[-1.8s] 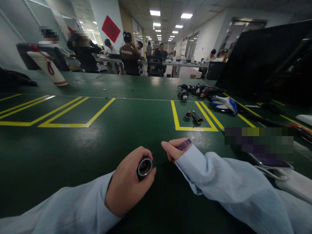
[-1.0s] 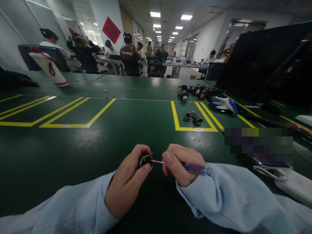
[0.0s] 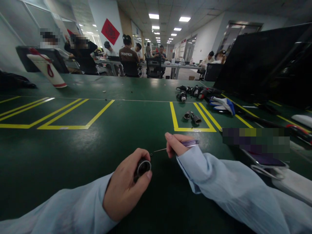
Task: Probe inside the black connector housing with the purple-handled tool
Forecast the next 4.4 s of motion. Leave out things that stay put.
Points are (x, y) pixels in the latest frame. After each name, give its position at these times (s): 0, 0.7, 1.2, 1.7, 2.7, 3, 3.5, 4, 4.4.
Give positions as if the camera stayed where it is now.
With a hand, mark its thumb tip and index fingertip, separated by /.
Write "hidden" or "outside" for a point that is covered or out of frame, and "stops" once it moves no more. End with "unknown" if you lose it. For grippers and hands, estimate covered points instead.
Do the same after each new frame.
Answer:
black connector housing with silver rim: (143, 169) (142, 160) (142, 160) (144, 160) (146, 133) (144, 127) (143, 122) stops
purple-handled screwdriver: (182, 145) (175, 145) (181, 155) (179, 164) (166, 131) (160, 126) stops
left hand: (149, 168)/(150, 167) (144, 165)/(147, 155) (147, 164)/(149, 155) (143, 167)/(150, 156) (148, 139)/(152, 129) (146, 132)/(148, 122) (144, 125)/(145, 116) stops
right hand: (165, 134)/(168, 153) (157, 140)/(164, 157) (160, 142)/(161, 167) (156, 153)/(160, 175) (150, 123)/(153, 139) (147, 118)/(148, 131) (147, 115)/(148, 127) stops

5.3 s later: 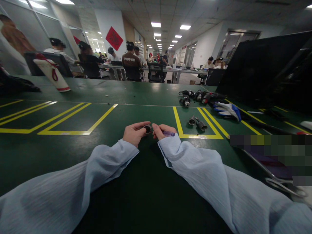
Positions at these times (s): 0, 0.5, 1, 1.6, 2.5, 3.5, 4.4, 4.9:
purple-handled screwdriver: (166, 133) (165, 133) (165, 133) (167, 133) (162, 137) (161, 138) (163, 135) (161, 134)
right hand: (153, 124)/(153, 135) (152, 125)/(152, 135) (152, 126)/(153, 134) (157, 127)/(154, 132) (153, 135)/(154, 135) (153, 136)/(155, 136) (155, 132)/(159, 132) (157, 132)/(157, 132)

